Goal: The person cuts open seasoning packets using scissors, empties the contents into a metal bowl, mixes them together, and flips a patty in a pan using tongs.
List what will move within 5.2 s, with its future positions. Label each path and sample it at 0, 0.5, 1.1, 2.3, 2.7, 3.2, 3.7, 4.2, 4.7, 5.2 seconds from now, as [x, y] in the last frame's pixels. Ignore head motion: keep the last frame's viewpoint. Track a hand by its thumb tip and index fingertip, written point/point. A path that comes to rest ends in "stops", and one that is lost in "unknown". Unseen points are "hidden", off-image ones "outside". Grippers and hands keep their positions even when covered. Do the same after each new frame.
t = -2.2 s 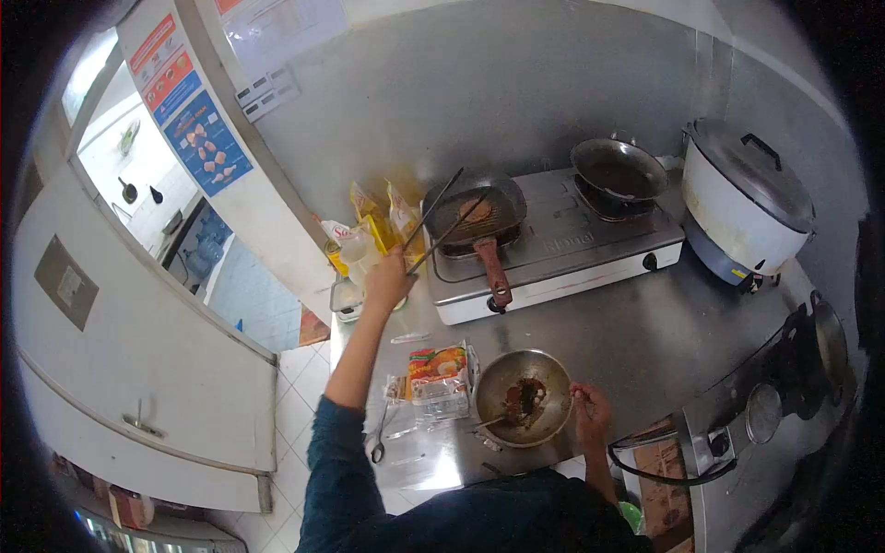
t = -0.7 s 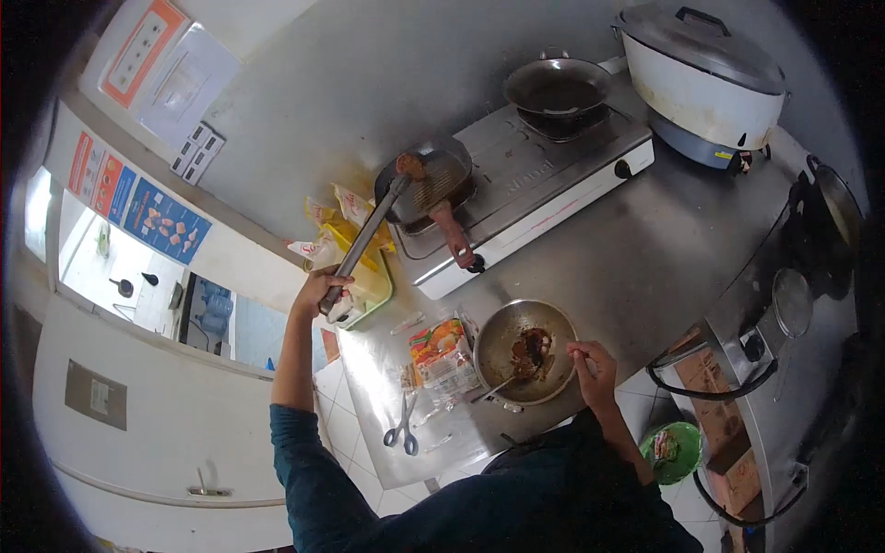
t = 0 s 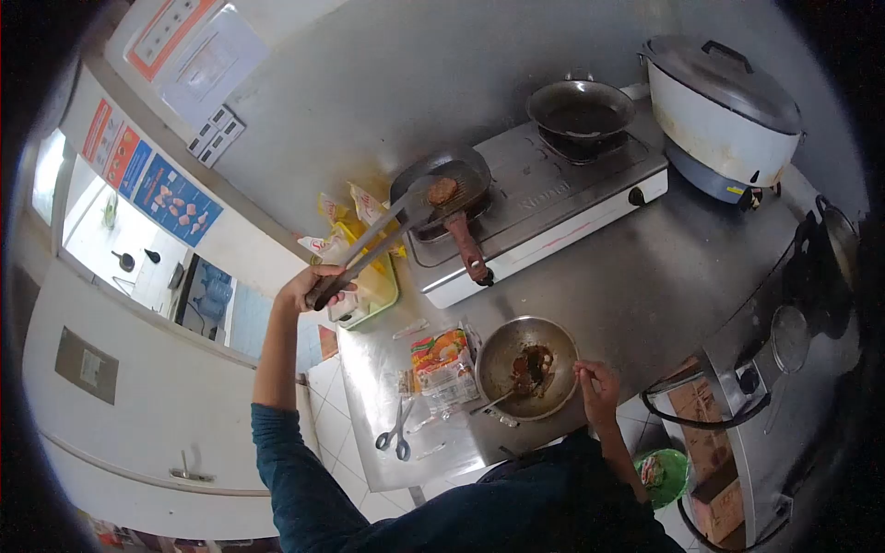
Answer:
long metal tongs: [371, 246] [408, 230] [419, 218] [420, 234] stops
bunch of empty seasoning sachets: [408, 383] [408, 383] [408, 383] [408, 383] [408, 383] [411, 379] [407, 377] [412, 385] [357, 379] [613, 503]
small foil sachet scrap: [507, 422] [507, 422] [507, 422] [507, 422] [507, 422] [507, 422] [507, 422] [449, 426] [454, 433] hidden
left hand: [343, 266]/[350, 275] [395, 278]/[383, 268] [424, 257]/[401, 262] [423, 446]/[423, 442] [428, 451]/[427, 445] [408, 386]/[409, 387] [402, 377]/[401, 374] [419, 394]/[418, 389] [363, 387]/[361, 385] [612, 506]/[610, 483]
right hand: [583, 370]/[578, 365] [583, 368]/[578, 363] [586, 369]/[582, 364] [492, 430]/[477, 418] [459, 421]/[445, 415] [452, 416]/[450, 408] [451, 421]/[449, 414] [455, 425]/[454, 417] [453, 439]/[456, 435] [643, 506]/[638, 507]

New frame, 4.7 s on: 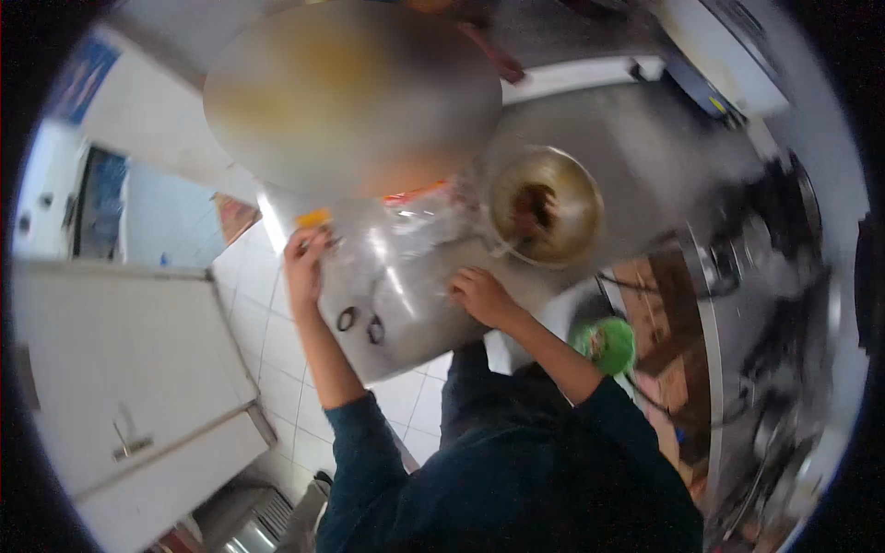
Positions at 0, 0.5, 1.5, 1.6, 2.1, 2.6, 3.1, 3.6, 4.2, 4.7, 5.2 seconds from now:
metal mixing bowl: [545, 206] [545, 206] [545, 206] [545, 206] [545, 206] [551, 203] [581, 197] [524, 197] [414, 423] [423, 499] outside
metal spoon: [509, 245] [509, 245] [509, 245] [509, 245] [509, 245] [509, 245] [509, 245] [494, 221] [454, 459] [461, 544] outside
orange noodle packet: [419, 195] [419, 195] [419, 195] [419, 195] [419, 195] [423, 173] [421, 179] stops
white printed noodle packet: [430, 227] [430, 227] [430, 227] [430, 227] [430, 227] [461, 197] [496, 163] stops
bunch of empty seasoning sachets: [318, 229] [611, 364] hidden hidden hidden hidden hidden hidden hidden hidden hidden
left hand: [327, 241]/[322, 239] [613, 368]/[605, 344] [610, 370]/[607, 361] [607, 366]/[602, 358] [412, 219]/[373, 211] [464, 214]/[433, 200] [480, 176]/[461, 155] [491, 232]/[481, 220] [459, 493]/[455, 491] outside outside
right hand: [455, 299]/[457, 293] [621, 371]/[616, 372] [632, 365]/[627, 362] [636, 351]/[630, 345] [605, 233]/[612, 232] [605, 205]/[604, 205] [624, 205]/[621, 200] [584, 200]/[580, 190] [455, 390]/[446, 385] [431, 492]/[418, 486] outside

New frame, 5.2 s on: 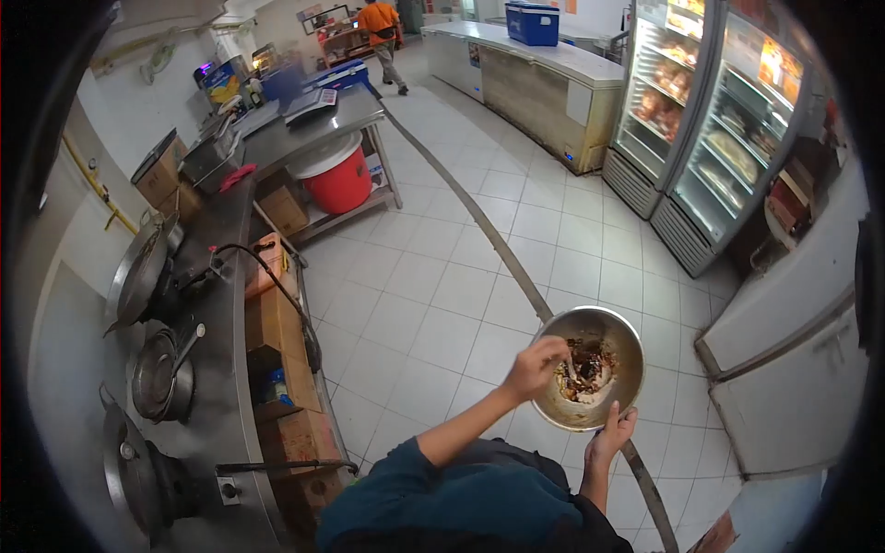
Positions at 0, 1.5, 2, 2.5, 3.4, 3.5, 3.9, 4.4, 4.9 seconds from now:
metal mixing bowl: [586, 368] [493, 259] [486, 334] [471, 500] outside outside outside outside outside
metal spoon: [570, 362] [493, 307] [520, 352] [498, 538] outside outside outside outside outside
left hand: [560, 363]/[564, 359] [491, 320]/[492, 320] [530, 366]/[527, 363] [533, 533]/[526, 530] outside outside outside outside outside
right hand: [617, 404]/[621, 399] [530, 259]/[541, 261] [519, 301]/[522, 300] [486, 448]/[492, 442] outside outside outside outside outside

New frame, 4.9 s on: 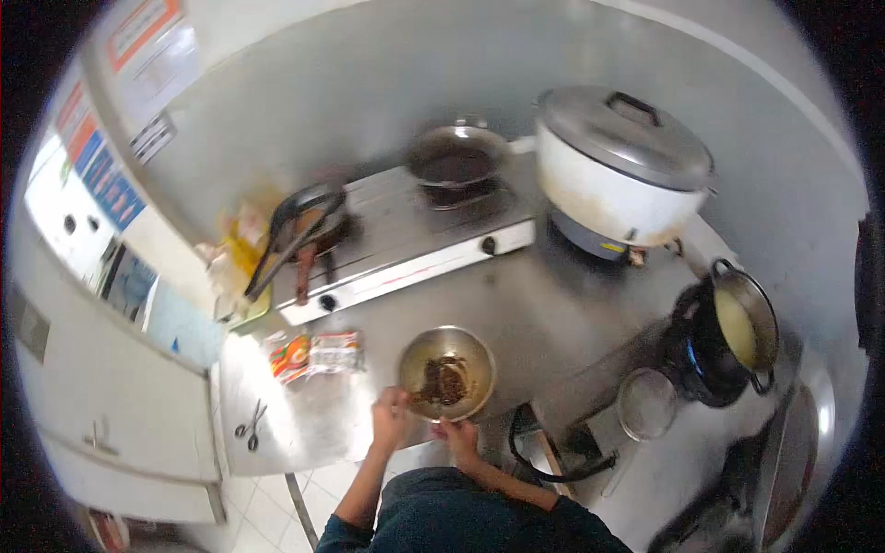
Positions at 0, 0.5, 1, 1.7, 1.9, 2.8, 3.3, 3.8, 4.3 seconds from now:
long metal tongs: [281, 249] [281, 249] [281, 249] [281, 249] [278, 252] [250, 258] [262, 245] [248, 251] [259, 250]
brown patty: [310, 221] [310, 221] [310, 221] [310, 221] [310, 221] [292, 221] [298, 209] [295, 196] [306, 218]
metal mixing bowl: [447, 373] [434, 360] stops
metal spoon: [419, 397] [397, 377] [386, 367] stops
left hand: [408, 395]/[409, 396] [378, 376]/[375, 371] [301, 363]/[301, 353] [238, 339]/[232, 330] [245, 282]/[229, 271] [204, 286]/[206, 265] [219, 279]/[218, 264] [221, 285]/[222, 276] [214, 269]/[220, 253]
right hand: [443, 417]/[440, 417] [414, 397]/[411, 405] [409, 397]/[401, 401] [358, 394]/[353, 405] [363, 395]/[358, 407] [385, 400]/[377, 408] stops

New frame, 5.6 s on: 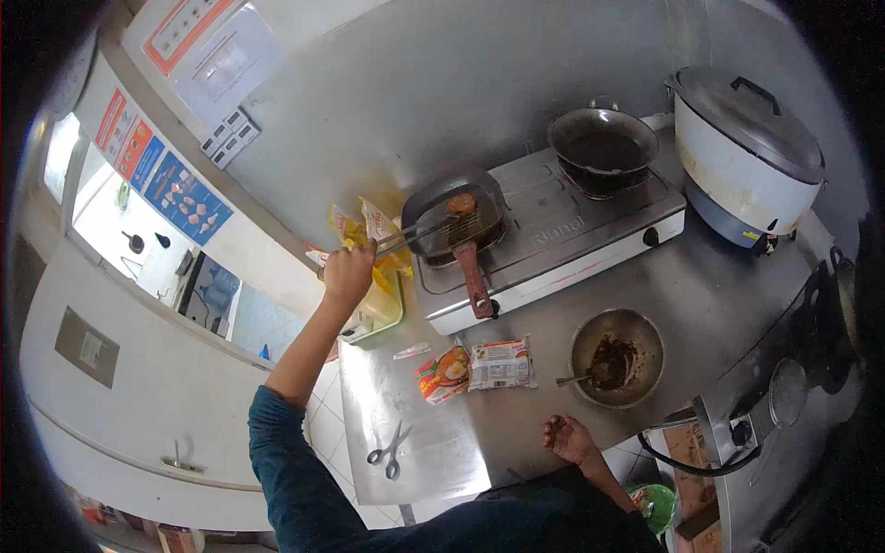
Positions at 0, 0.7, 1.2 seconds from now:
long metal tongs: [408, 236] [421, 250] [428, 247]
left hand: [362, 260]/[367, 246] [409, 293]/[391, 282] [428, 289]/[392, 260]

